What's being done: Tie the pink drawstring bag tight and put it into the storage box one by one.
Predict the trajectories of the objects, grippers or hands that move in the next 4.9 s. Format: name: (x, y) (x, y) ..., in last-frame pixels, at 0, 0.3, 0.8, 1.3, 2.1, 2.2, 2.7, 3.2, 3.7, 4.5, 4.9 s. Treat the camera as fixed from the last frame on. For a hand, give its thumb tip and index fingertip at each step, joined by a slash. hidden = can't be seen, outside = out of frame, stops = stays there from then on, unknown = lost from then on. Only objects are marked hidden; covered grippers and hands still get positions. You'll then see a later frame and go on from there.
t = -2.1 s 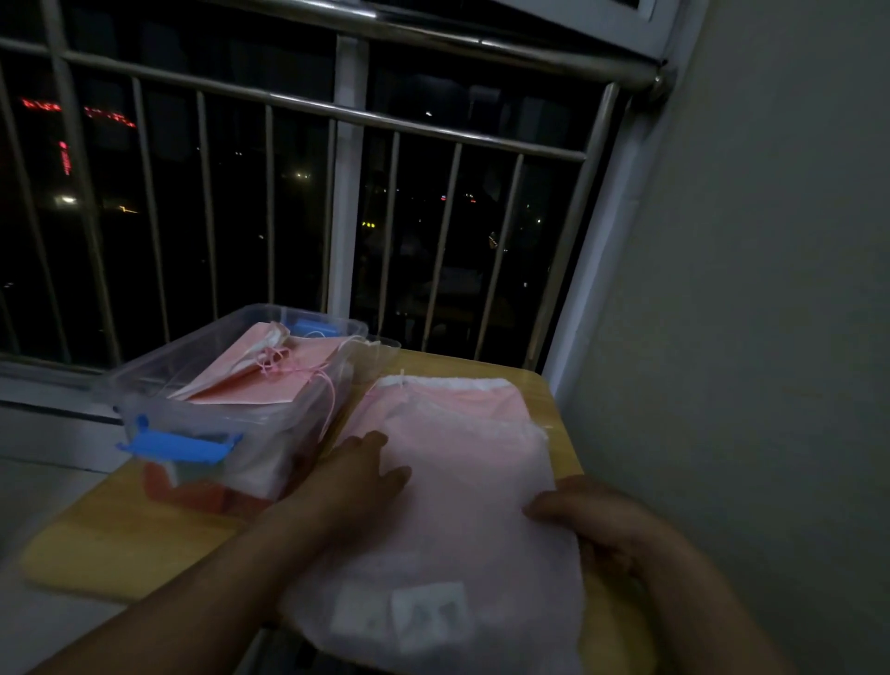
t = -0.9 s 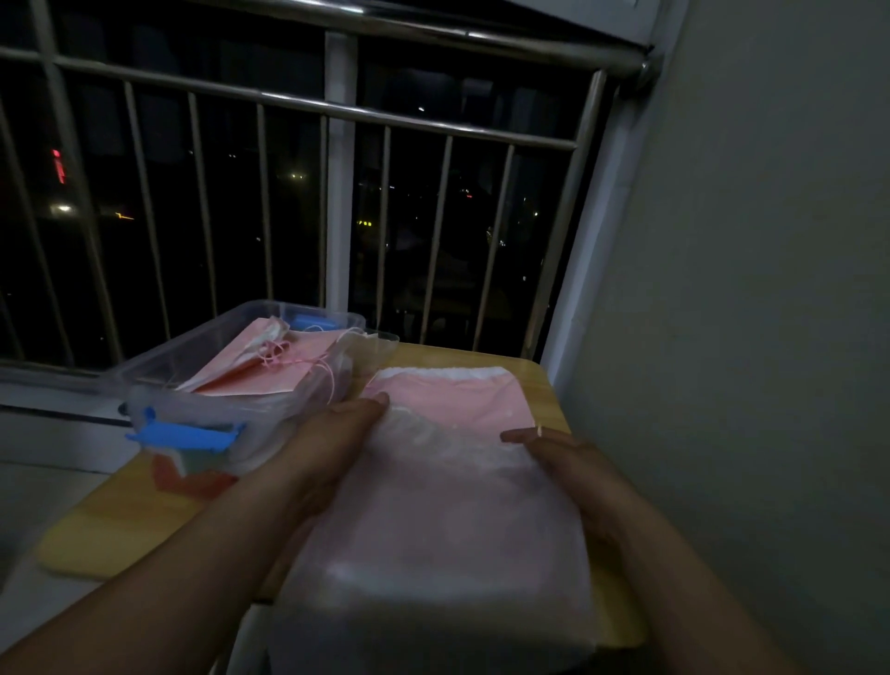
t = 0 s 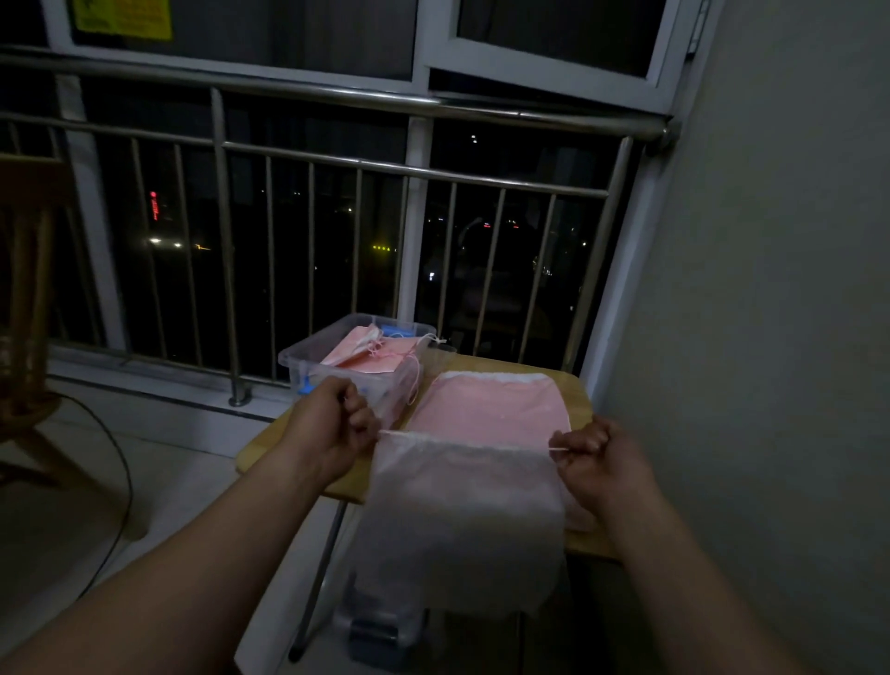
translucent white drawstring bag: (462, 526) (436, 567) (461, 576) (461, 567) (442, 555) (446, 556) (467, 537) (462, 539) (473, 554) (480, 561) (495, 541)
left hand: (353, 394)/(345, 398) (361, 416)/(353, 421) (465, 352)/(476, 375) (465, 329)/(477, 344) (476, 336)/(489, 344) (478, 342)/(490, 348) (490, 423)/(486, 437) (490, 435)/(489, 458) (502, 457)/(491, 468) (467, 443)/(460, 452) (452, 444)/(445, 460)
right hand: (590, 421)/(606, 440) (603, 428)/(617, 442) (524, 318)/(498, 344) (482, 434)/(466, 447) (475, 453)/(465, 474) (473, 453)/(461, 476) (498, 432)/(491, 454) (492, 437)/(487, 448) (496, 436)/(494, 454) (500, 437)/(498, 448) (514, 434)/(512, 445)

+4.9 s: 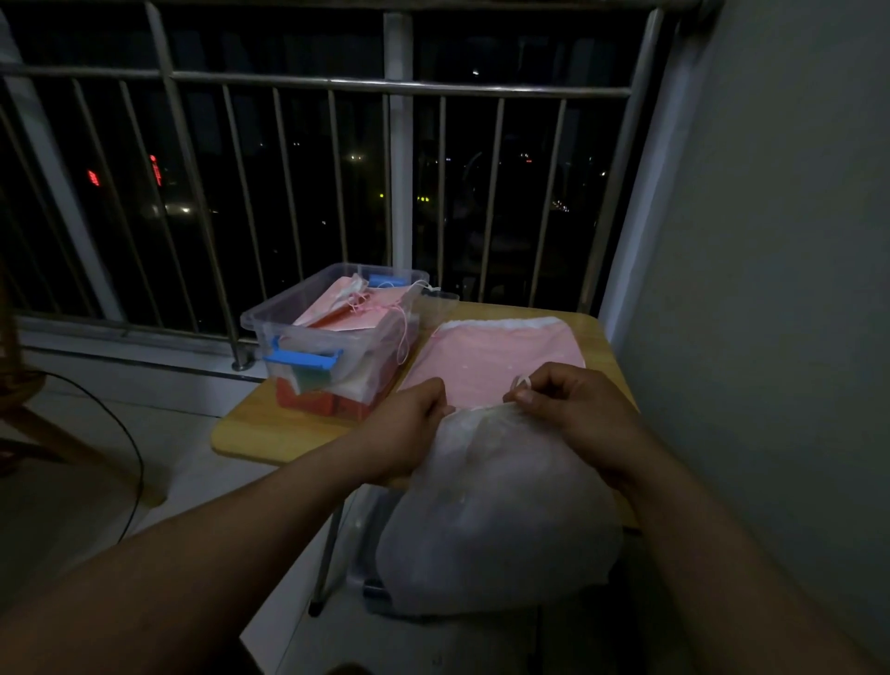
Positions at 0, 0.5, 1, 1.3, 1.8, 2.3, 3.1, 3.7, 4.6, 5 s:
translucent white drawstring bag: (498, 512) (491, 487) (507, 402) (512, 395) (508, 428) (503, 392) (356, 287) (346, 298) stops
left hand: (446, 403)/(439, 421) (445, 411)/(440, 441) (451, 307)/(458, 303) (452, 346)/(465, 337) (446, 370)/(447, 362) (441, 352)/(447, 336) (298, 267)/(289, 215) (362, 314)/(364, 289) (466, 309)/(462, 308) (465, 390)/(450, 381)
right hand: (516, 389)/(514, 403) (555, 356)/(544, 372) (555, 363)/(552, 363) (584, 369)/(571, 355) (566, 384)/(559, 387) (571, 347)/(571, 373) (397, 231)/(392, 226) (347, 292)/(347, 287) (484, 314)/(485, 306) (557, 388)/(568, 367)

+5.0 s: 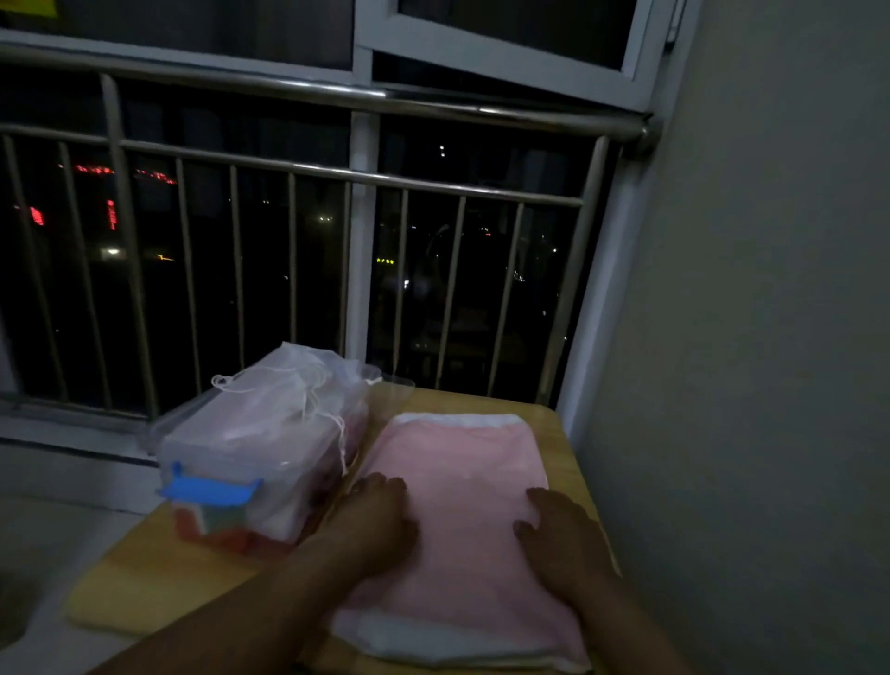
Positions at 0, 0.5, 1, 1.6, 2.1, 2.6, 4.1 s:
pink drawstring bag: (462, 529) (462, 529) (468, 528) (478, 591) (496, 627) (471, 626) outside
left hand: (415, 521)/(399, 505) (421, 517)/(394, 495) (410, 499)/(382, 473) (395, 515)/(389, 517) (395, 548)/(397, 548) (403, 484)/(407, 496) (292, 525)/(287, 545)
right hand: (519, 517)/(530, 487) (534, 506)/(548, 498) (540, 477)/(531, 486) (549, 536)/(543, 518) (557, 522)/(541, 533) (551, 527)/(546, 523) (623, 579)/(658, 598)

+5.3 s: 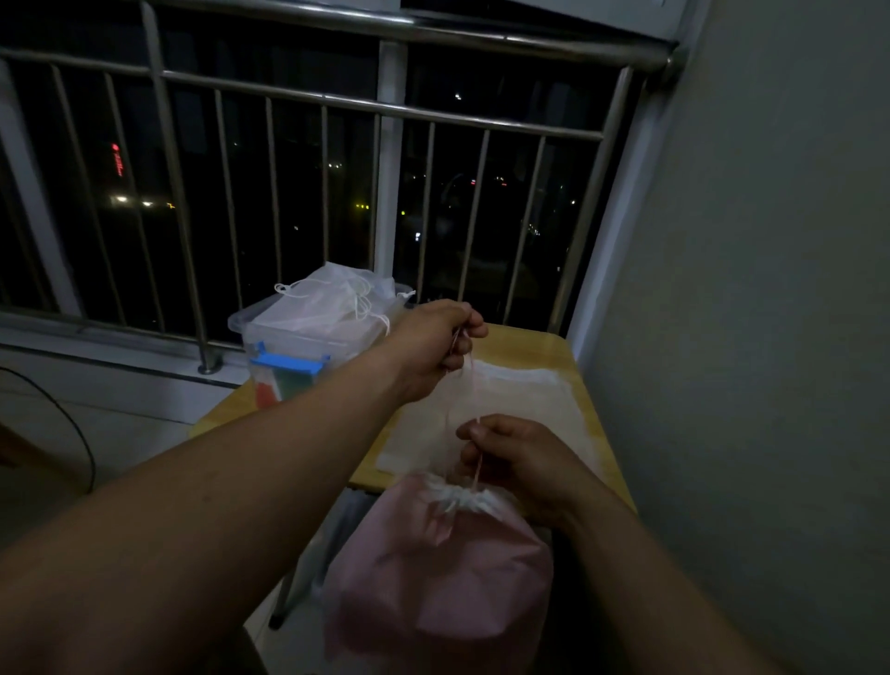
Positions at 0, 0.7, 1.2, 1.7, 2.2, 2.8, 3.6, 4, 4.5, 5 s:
pink drawstring bag: (442, 578) (435, 561) (443, 568) (469, 567) (459, 571) (449, 540) (454, 524) (447, 527) (487, 458) (498, 433)
left hand: (465, 311)/(479, 321) (479, 399)/(471, 383) (469, 418)/(456, 437) (469, 451)/(468, 456) (467, 445)/(475, 445) (446, 394)/(445, 411) (406, 381)/(406, 399) (405, 352)/(419, 376) (427, 389)/(431, 387) (425, 381)/(439, 367)
right hand: (473, 435)/(456, 440) (480, 418)/(463, 440) (478, 433)/(476, 441) (475, 428)/(479, 440) (467, 422)/(468, 429) (480, 404)/(477, 408) (483, 410)/(484, 422) (512, 440)/(500, 444) (563, 348)/(546, 351) (568, 393)/(558, 384)

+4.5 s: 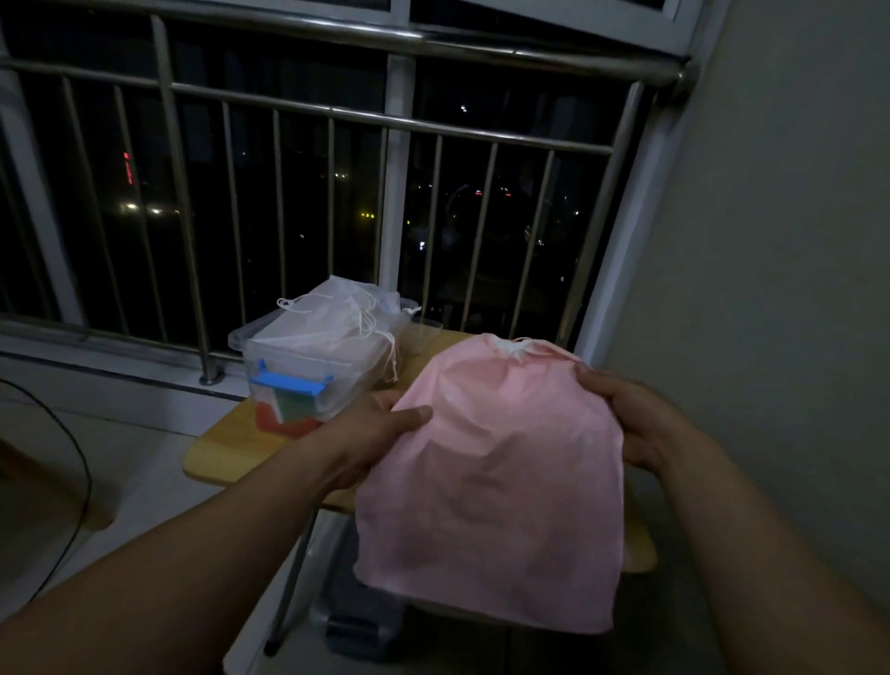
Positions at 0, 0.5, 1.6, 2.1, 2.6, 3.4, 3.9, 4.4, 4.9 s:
pink drawstring bag: (494, 484) (506, 456) (501, 456) (491, 452) (494, 448) (497, 451) (475, 455) (484, 353) (352, 311)
left hand: (431, 410)/(436, 408) (429, 402)/(444, 386) (446, 400)/(453, 420) (434, 422)/(418, 377) (479, 447)/(480, 417) (436, 407)/(434, 391) (401, 455)/(398, 452) (415, 333)/(409, 308) (328, 272)/(314, 263)
right hand: (574, 369)/(556, 371) (579, 415)/(567, 405) (571, 415)/(577, 409) (495, 481)/(512, 471) (511, 472)/(520, 483) (563, 412)/(565, 427) (533, 456)/(559, 448) (562, 333)/(559, 334) (377, 271)/(373, 273)

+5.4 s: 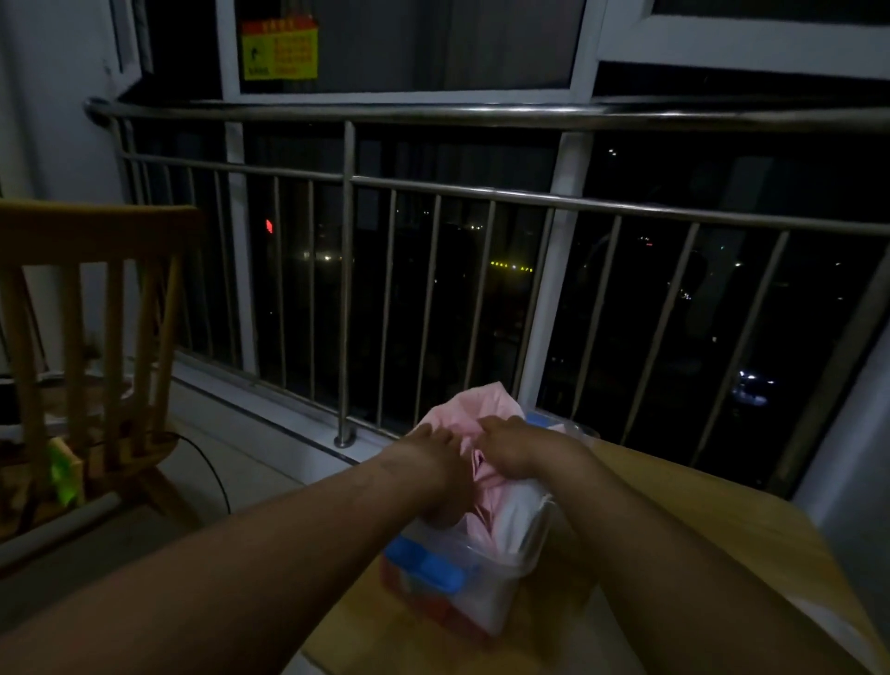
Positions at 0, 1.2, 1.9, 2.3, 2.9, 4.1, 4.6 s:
pink drawstring bag: (480, 466) (466, 454) stops
translucent white drawstring bag: (612, 640) (612, 640) outside outside outside outside outside
left hand: (459, 504)/(477, 442) (647, 521)/(648, 479) (655, 598)/(613, 587) (689, 614)/(682, 620) (662, 605)/(695, 639) (783, 646)/(815, 673) (735, 581)/(761, 602)
right hand: (479, 442)/(484, 425) (676, 497)/(683, 534) outside outside outside (831, 638)/(804, 615) outside

